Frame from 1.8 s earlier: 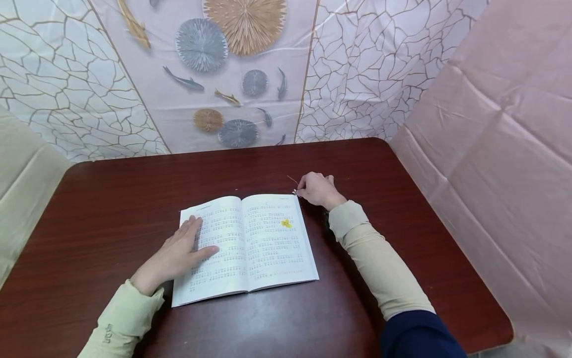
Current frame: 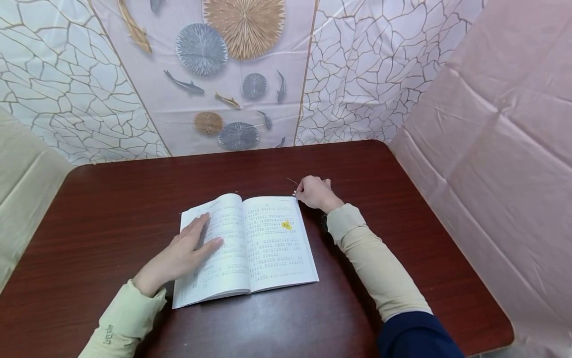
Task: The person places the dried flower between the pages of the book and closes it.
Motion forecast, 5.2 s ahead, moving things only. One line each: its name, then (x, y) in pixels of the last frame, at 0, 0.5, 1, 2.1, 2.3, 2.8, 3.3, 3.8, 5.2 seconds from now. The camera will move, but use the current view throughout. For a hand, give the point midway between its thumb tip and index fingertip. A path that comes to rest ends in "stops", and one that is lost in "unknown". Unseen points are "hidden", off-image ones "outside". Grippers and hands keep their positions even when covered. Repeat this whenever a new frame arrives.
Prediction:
pink dried flower: (295, 194) (297, 192) (300, 191) (309, 185) (307, 186) (301, 191) (296, 199) (292, 208) (282, 220)
right hand: (304, 194) (305, 193) (309, 191) (316, 188) (313, 188) (307, 193) (302, 201) (298, 210) (288, 219)

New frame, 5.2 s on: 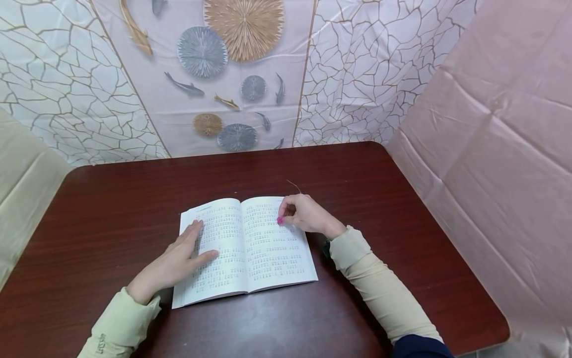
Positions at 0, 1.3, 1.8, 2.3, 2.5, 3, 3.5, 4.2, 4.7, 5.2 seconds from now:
right hand: (287, 219) (310, 196) (309, 194) (307, 197) (310, 197) (312, 198) (314, 198) (320, 200) stops

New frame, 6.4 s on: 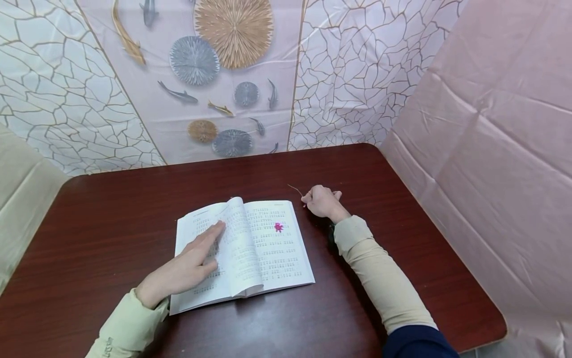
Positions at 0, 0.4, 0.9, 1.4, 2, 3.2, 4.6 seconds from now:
thin-stemmed dried flower sprig: (299, 192) (299, 191) (299, 191) (299, 189) (299, 190) (286, 215) (283, 229)
left hand: (227, 239) (229, 232) (227, 226) (234, 231) unknown
right hand: (312, 203) (311, 202) (312, 202) (315, 201) (313, 201) (296, 218) (295, 236)

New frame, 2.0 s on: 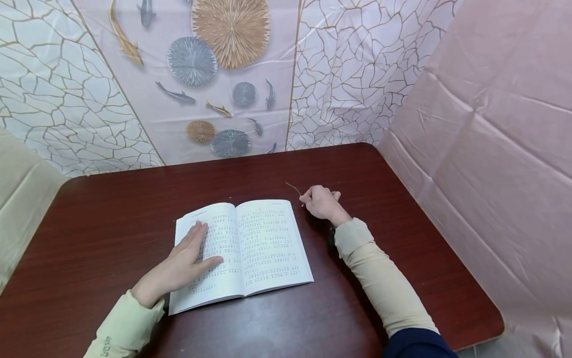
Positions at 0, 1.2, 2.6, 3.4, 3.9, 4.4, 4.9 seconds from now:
thin-stemmed dried flower sprig: (297, 190) (284, 214) (281, 229) stops
right hand: (311, 200) (295, 217) (293, 235) (294, 224) (300, 227) (299, 223) (301, 222)

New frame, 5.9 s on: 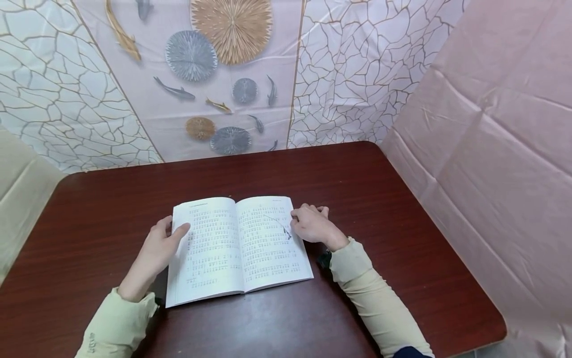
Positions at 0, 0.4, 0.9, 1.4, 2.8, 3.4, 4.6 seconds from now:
green paperback book: (240, 248) (241, 248) (241, 247) (242, 246) (250, 242) (255, 241) (272, 240)
left hand: (186, 219) (180, 220) (188, 225) (190, 217) (215, 207) (227, 205) (257, 224)
right hand: (301, 223) (298, 216) (300, 213) (300, 212) (296, 213) (286, 213) (296, 201)

